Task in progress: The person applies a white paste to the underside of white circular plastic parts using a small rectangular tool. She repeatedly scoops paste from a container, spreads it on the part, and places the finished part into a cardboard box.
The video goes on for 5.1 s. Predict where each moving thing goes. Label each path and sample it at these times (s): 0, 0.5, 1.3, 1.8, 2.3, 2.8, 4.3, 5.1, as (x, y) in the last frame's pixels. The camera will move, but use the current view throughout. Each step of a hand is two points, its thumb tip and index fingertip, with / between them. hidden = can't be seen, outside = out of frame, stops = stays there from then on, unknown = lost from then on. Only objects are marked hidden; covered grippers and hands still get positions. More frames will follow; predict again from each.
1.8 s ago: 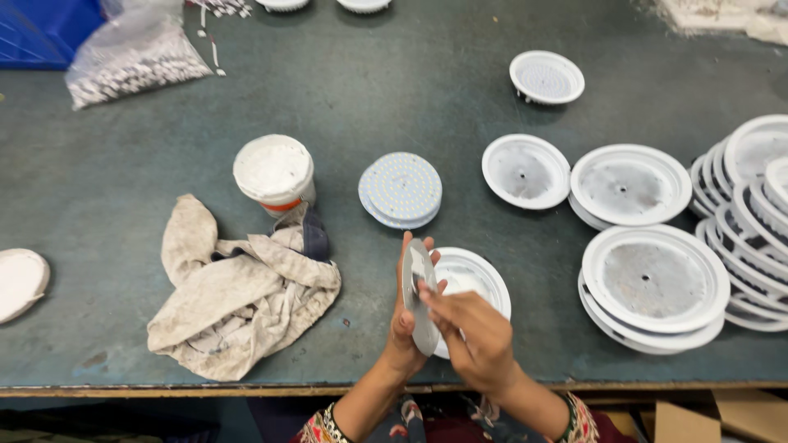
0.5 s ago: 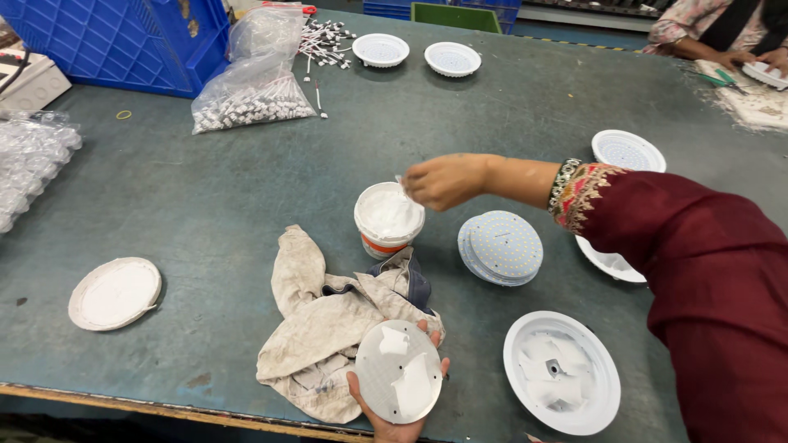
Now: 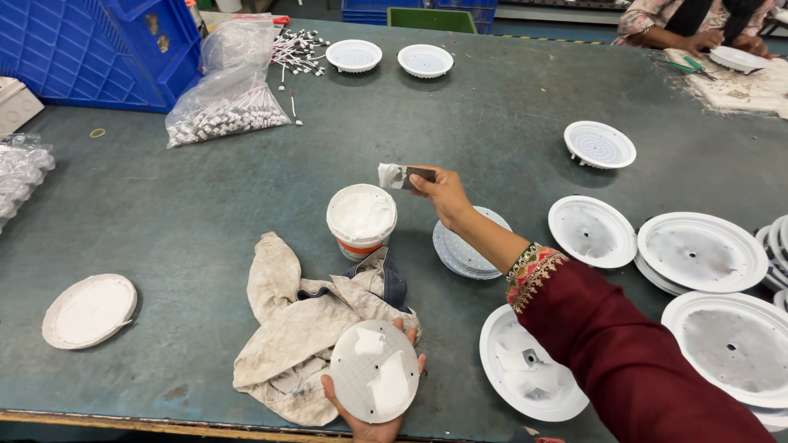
small rectangular scraper: (406, 177) (401, 207) (472, 323) (488, 323) (485, 330) (469, 346) (458, 308) (429, 366)
round LED board: (374, 370) (379, 377) (457, 358) (462, 363) (469, 360) (454, 358) (444, 349) (420, 337)
left hand: (315, 378)/(370, 324) (317, 371)/(368, 314) (476, 419)/(424, 294) (497, 434)/(433, 300) (491, 416)/(438, 297) (440, 387)/(436, 296) (423, 369)/(423, 294) (381, 354)/(399, 292)
right hand: (412, 176)/(407, 170) (405, 199)/(399, 197) (489, 336)/(477, 318) (502, 329)/(486, 317) (501, 343)/(488, 325) (499, 359)/(488, 343) (484, 323)/(470, 306) (465, 389)/(443, 375)

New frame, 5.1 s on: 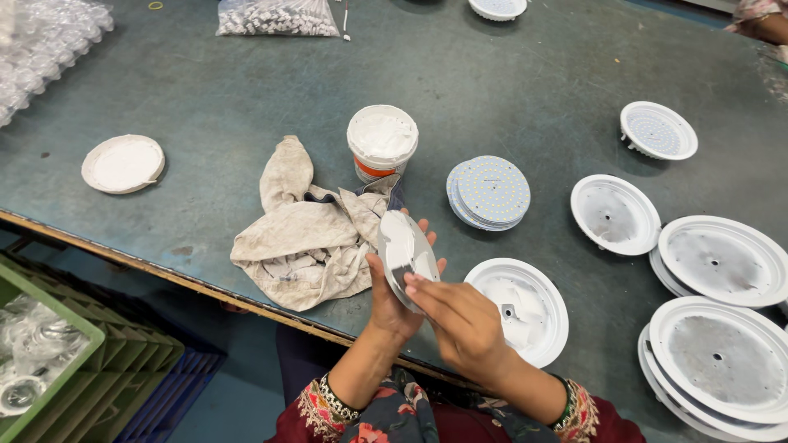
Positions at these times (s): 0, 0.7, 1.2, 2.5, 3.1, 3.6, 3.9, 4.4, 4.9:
small rectangular scraper: (405, 277) (418, 251) (410, 278) (422, 291) (465, 249) (456, 287) (467, 280) (465, 288) (474, 287)
round LED board: (408, 258) (411, 264) (412, 259) (406, 255) (437, 277) (428, 271) (430, 272) (443, 266) (458, 273)
left hand: (366, 258)/(401, 217) (372, 261)/(409, 216) (366, 252)/(406, 218) (359, 240)/(406, 210) (390, 257)/(445, 219) (387, 249)/(433, 215) (393, 251)/(431, 216) (407, 245)/(449, 213) (426, 255)/(463, 218)
right hand: (433, 308)/(415, 286) (446, 264)/(429, 247) (439, 296)/(424, 280) (457, 307)/(443, 291) (490, 271)/(482, 255) (481, 310)/(471, 296) (492, 298)/(480, 281) (493, 302)/(482, 290) (504, 310)/(493, 294)

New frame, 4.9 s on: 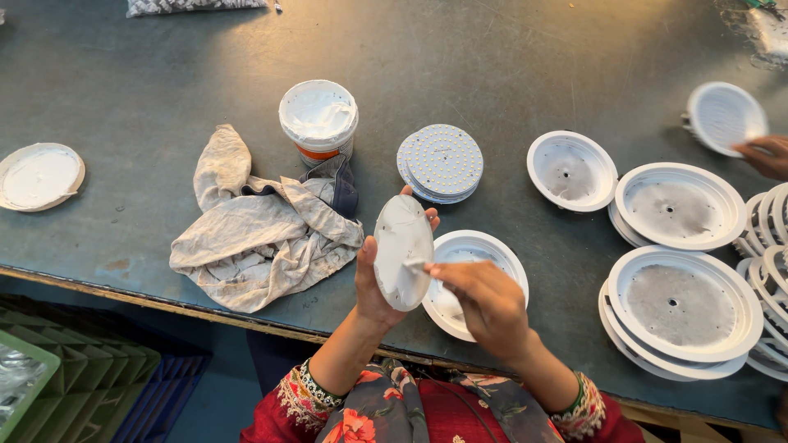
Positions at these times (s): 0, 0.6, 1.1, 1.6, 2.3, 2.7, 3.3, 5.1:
small rectangular scraper: (419, 266) (466, 277) (464, 280) (479, 275) (526, 298) (581, 286) (584, 298) (540, 301)
round LED board: (403, 252) (434, 261) (446, 267) (475, 278) (443, 260) (521, 272) (511, 281) (435, 291)
white round lamp housing: (473, 284) (473, 284) (473, 284) (473, 284) (473, 284) (473, 284) (473, 284) (420, 286)
left hand: (362, 239)/(406, 194) (396, 289)/(434, 207) (412, 306)/(445, 216) (430, 350)/(463, 239) (349, 236)/(428, 203) (491, 328)/(509, 254) (462, 307)/(475, 272) (370, 202)/(380, 188)
right hand: (452, 285)/(437, 270) (474, 279)/(465, 268) (474, 282)/(465, 271) (477, 276)/(463, 272) (549, 289)/(531, 282) (602, 291)/(598, 284) (608, 304)/(606, 299) (563, 306)/(557, 306)

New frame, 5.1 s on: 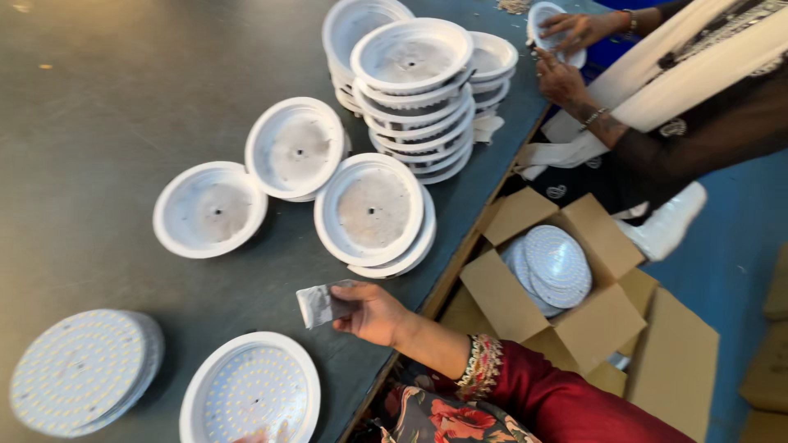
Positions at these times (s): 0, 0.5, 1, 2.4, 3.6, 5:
small rectangular scraper: (323, 304) (365, 300) (363, 292) (291, 336) (213, 384) (256, 347)
round LED board: (255, 399) (199, 289) hidden outside stops
white round lamp housing: (251, 396) (188, 288) (113, 185) outside stops
white round lamp housing: (209, 209) (209, 209) (209, 209) (234, 379) (219, 390) (238, 379)
left hand: (107, 415)/(98, 393) (130, 310)/(123, 300) (148, 213)/(127, 196) (192, 400)/(185, 375) (186, 395)/(181, 374) (192, 394)/(192, 370)
right hand: (340, 286)/(336, 291) (376, 284)/(364, 286) (378, 277)/(368, 275) (302, 318)/(288, 318) (249, 364)/(213, 380) (282, 345)/(264, 341)

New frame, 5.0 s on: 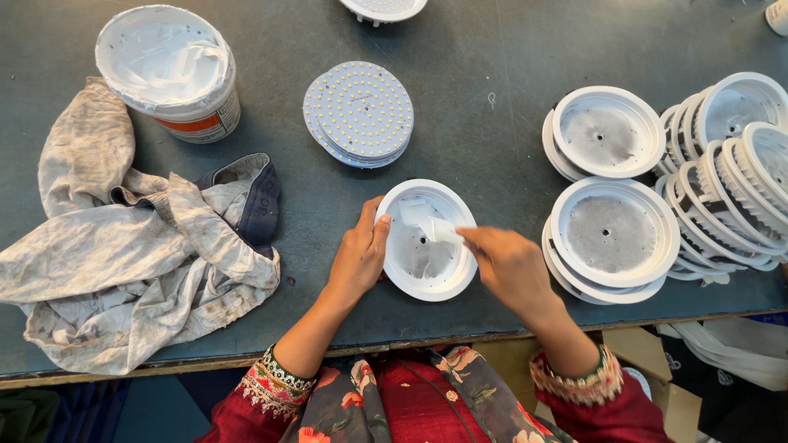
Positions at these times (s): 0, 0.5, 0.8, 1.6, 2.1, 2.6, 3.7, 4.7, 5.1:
small rectangular scraper: (448, 233) (441, 258) (433, 221) (402, 234) (402, 205) (389, 213) (442, 265) (465, 232) (468, 265)
left hand: (384, 216)/(387, 201) (384, 216)/(389, 202) (383, 215)/(387, 202) (377, 208)/(384, 198) (376, 205)/(383, 195) (373, 204)/(380, 193) (370, 210)/(378, 200) (404, 223)/(400, 211) (402, 222)/(398, 214)
right hand: (466, 251)/(458, 235) (473, 271)/(450, 256) (461, 230)/(443, 219) (418, 256)/(393, 238) (422, 215)/(409, 202) (422, 220)/(400, 212) (475, 267)/(452, 266) (481, 252)/(470, 235) (492, 280)/(469, 264)

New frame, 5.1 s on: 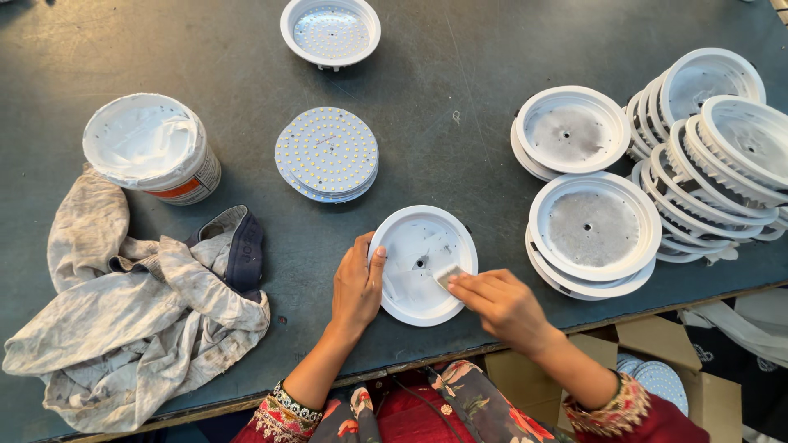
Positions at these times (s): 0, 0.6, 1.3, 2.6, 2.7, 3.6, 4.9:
small rectangular scraper: (452, 279) (437, 279) (480, 234) (137, 109) (152, 122) (110, 97) (152, 83)
round LED board: (330, 150) (330, 150) (323, 134) (117, 353) (109, 357) (114, 338) (158, 241)
left hand: (381, 247)/(379, 237) (371, 240)/(368, 229) (379, 167)/(343, 81) (27, 399)/(109, 295) (21, 406)/(102, 295) (6, 388)/(113, 277) (75, 262)/(150, 199)
right hand: (477, 291)/(451, 279) (466, 301)/(438, 284) (492, 242)/(493, 227) (145, 108)/(144, 111) (167, 118)/(165, 119) (144, 88)/(120, 84) (172, 76)/(158, 68)

